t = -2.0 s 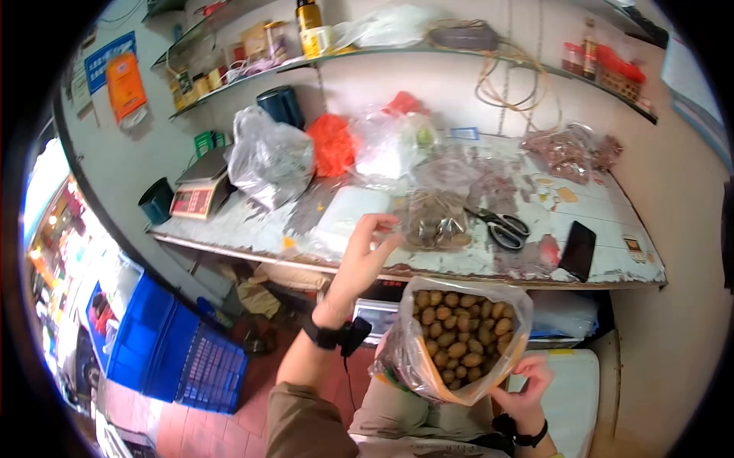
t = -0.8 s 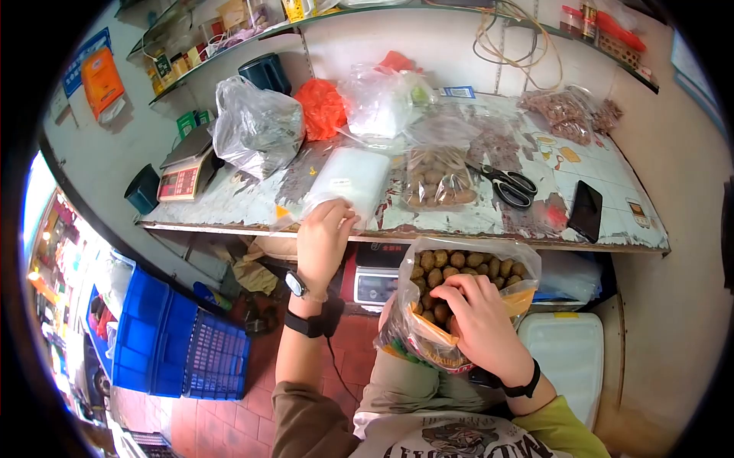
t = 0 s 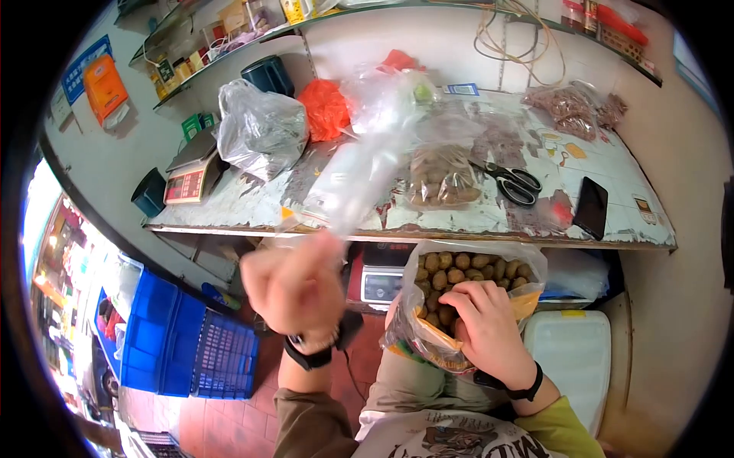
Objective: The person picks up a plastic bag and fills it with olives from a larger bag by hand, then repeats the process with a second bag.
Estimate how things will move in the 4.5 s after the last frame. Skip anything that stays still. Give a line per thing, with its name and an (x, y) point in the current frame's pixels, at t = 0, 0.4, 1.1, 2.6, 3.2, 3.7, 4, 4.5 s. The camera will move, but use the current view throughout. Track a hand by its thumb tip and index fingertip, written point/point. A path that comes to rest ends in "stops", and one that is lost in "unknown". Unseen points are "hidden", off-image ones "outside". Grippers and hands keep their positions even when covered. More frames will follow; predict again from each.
small clear zip bag: (365, 183) (505, 295) (486, 284) (450, 287) (452, 289) (452, 277) stops
left hand: (332, 233)/(318, 230) (435, 295)/(428, 290) (427, 295)/(409, 298) (434, 296)/(404, 290) (427, 285)/(388, 244) (468, 312)/(445, 251) (463, 311)/(446, 251) (455, 314)/(444, 284)
right hand: (465, 319)/(449, 296) (497, 300)/(514, 253) (569, 298)/(539, 290) (562, 296)/(564, 283) (485, 336)/(481, 330) (464, 320)/(470, 311) (472, 316)/(476, 312) (468, 313)/(480, 310)

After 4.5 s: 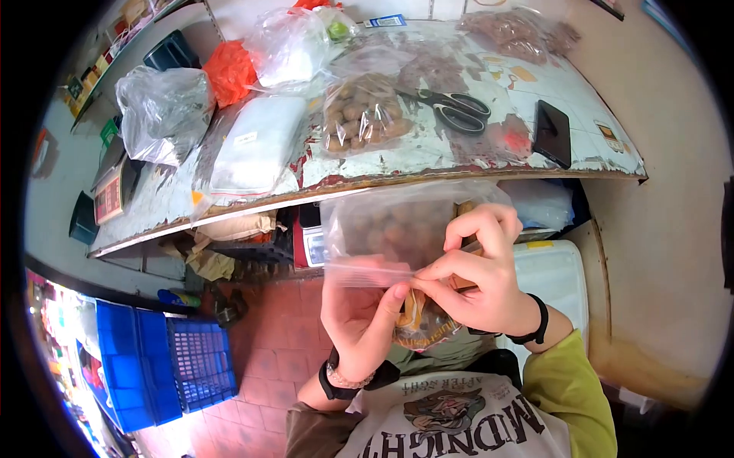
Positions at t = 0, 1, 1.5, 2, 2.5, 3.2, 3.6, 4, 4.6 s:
small clear zip bag: (388, 240) (390, 243) (398, 240) (414, 244) (414, 235) (411, 232) (396, 230) (388, 244) (412, 245)
left hand: (403, 288)/(379, 253) (408, 291)/(390, 277) (405, 278)/(394, 270) (398, 304)/(385, 293) (399, 302)/(379, 287) (391, 286)/(389, 253) (368, 274)/(339, 256) (340, 280)/(294, 291) (377, 290)/(359, 287)
right hand: (420, 281)/(433, 277) (420, 290)/(416, 279) (429, 281)/(431, 271) (423, 303)/(429, 299) (430, 296)/(433, 290) (425, 295)/(414, 296) (441, 275)/(432, 268) (461, 262)/(467, 252) (443, 290)/(441, 293)

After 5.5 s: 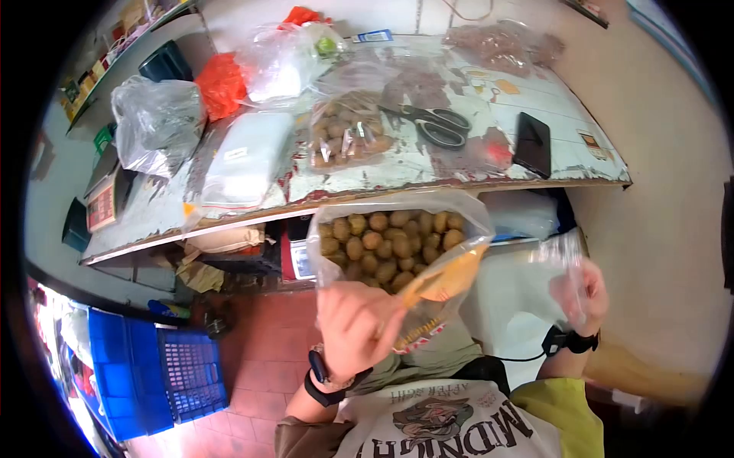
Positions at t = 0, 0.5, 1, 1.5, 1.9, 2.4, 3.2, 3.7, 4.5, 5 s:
small clear zip bag: (530, 281) (450, 360) (399, 362) (367, 350) (361, 351) (360, 344) (366, 338) (360, 343) (368, 338) (387, 331)
left hand: (397, 306)/(397, 299) (397, 329)/(397, 298) (350, 369)/(351, 346) (433, 367)/(332, 314) (410, 370)/(336, 314) (382, 383)/(379, 381) (413, 351)/(352, 320) (403, 363)/(316, 320) (418, 369)/(284, 308) (433, 335)/(333, 303)
right hand: (568, 297)/(561, 268) (471, 355)/(479, 355) (426, 336)/(433, 337) (384, 343)/(397, 339) (394, 340)/(409, 336) (396, 336)/(418, 333) (394, 331)/(421, 331) (398, 327)/(412, 326) (477, 322)/(476, 324) (406, 264)/(395, 243)

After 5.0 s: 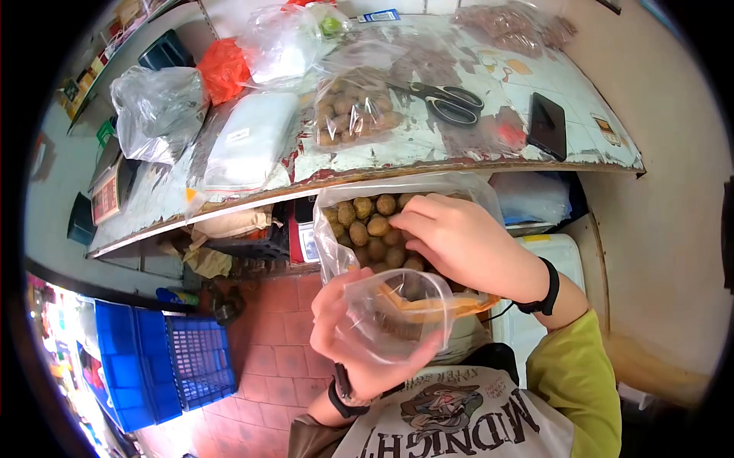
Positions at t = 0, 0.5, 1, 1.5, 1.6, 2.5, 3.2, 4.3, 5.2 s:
small clear zip bag: (396, 318) (398, 311) (375, 377) (416, 326) (413, 324) (418, 318) (420, 318) (410, 325) (410, 327)
handful of olives: hidden hidden hidden hidden hidden (402, 235) (408, 206) (419, 316) (395, 344)
left hand: (445, 323)/(338, 288) (442, 316)/(346, 278) (430, 359)/(283, 370) (449, 345)/(372, 280) (447, 344)/(370, 275) (449, 344)/(374, 264) (452, 342)/(380, 264) (453, 332)/(366, 270) (443, 344)/(371, 275)
right hand: (416, 247)/(406, 224) (420, 264)/(400, 207) (397, 270)/(372, 212) (410, 259)/(395, 228) (412, 260)/(396, 231) (415, 253)/(397, 224) (395, 225)/(391, 209) (420, 331)/(397, 330) (481, 291)/(435, 230)

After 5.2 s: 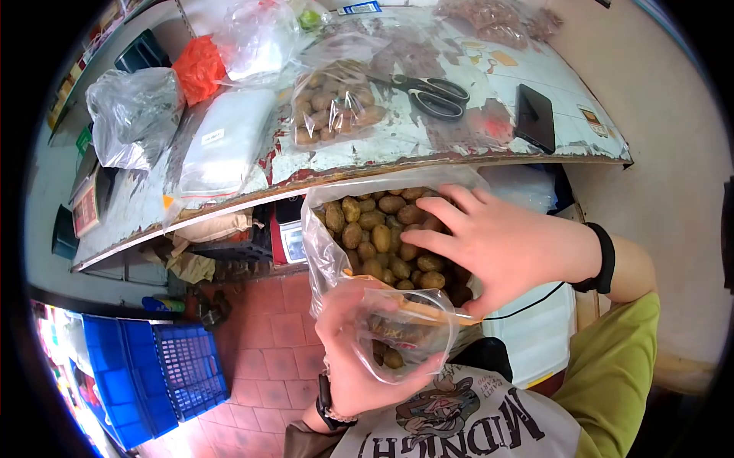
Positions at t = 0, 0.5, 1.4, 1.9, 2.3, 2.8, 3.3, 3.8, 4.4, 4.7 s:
small clear zip bag: (401, 337) (399, 333) (388, 332) (388, 328) (385, 327) (392, 328) (382, 332) (383, 334) (388, 341) (390, 343)
handful of olives: hidden hidden hidden hidden (412, 236) (420, 245) (403, 311) (388, 335) (393, 355) (394, 358)
left hand: (437, 350)/(358, 285) (432, 348)/(355, 286) (425, 344)/(354, 276) (423, 339)/(347, 273) (423, 338)/(348, 274) (427, 340)/(351, 271) (430, 341)/(350, 269) (427, 347)/(346, 273) (428, 358)/(343, 281) (429, 364)/(349, 287)
right hand: (473, 292)/(422, 230) (433, 264)/(400, 235) (449, 282)/(407, 230) (445, 269)/(405, 243) (434, 275)/(397, 260) (421, 262)/(404, 246) (405, 341)/(373, 316) (411, 354)/(391, 331) (416, 257)/(389, 214) (391, 277)/(330, 214)

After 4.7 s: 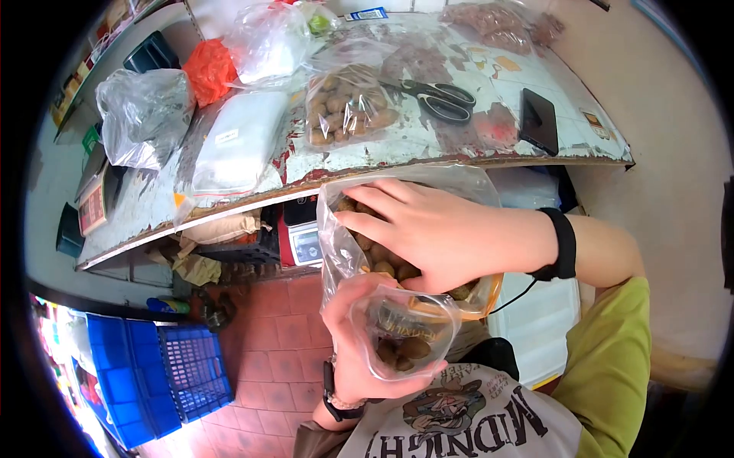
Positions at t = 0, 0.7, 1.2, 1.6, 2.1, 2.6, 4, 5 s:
handful of olives: hidden hidden hidden (406, 236) (410, 232) (409, 225) (418, 328) (414, 311)
left hand: (442, 357)/(367, 279) (439, 348)/(371, 276) (438, 344)/(373, 271) (439, 335)/(376, 268) (438, 332)/(376, 268) (438, 335)/(372, 270) (440, 339)/(366, 268) (438, 336)/(353, 269)
right hand: (404, 273)/(347, 211) (420, 275)/(341, 228) (434, 240)/(377, 227) (423, 237)/(375, 219) (429, 237)/(391, 217) (425, 241)/(395, 215) (430, 353)/(400, 326) (446, 300)/(423, 293)

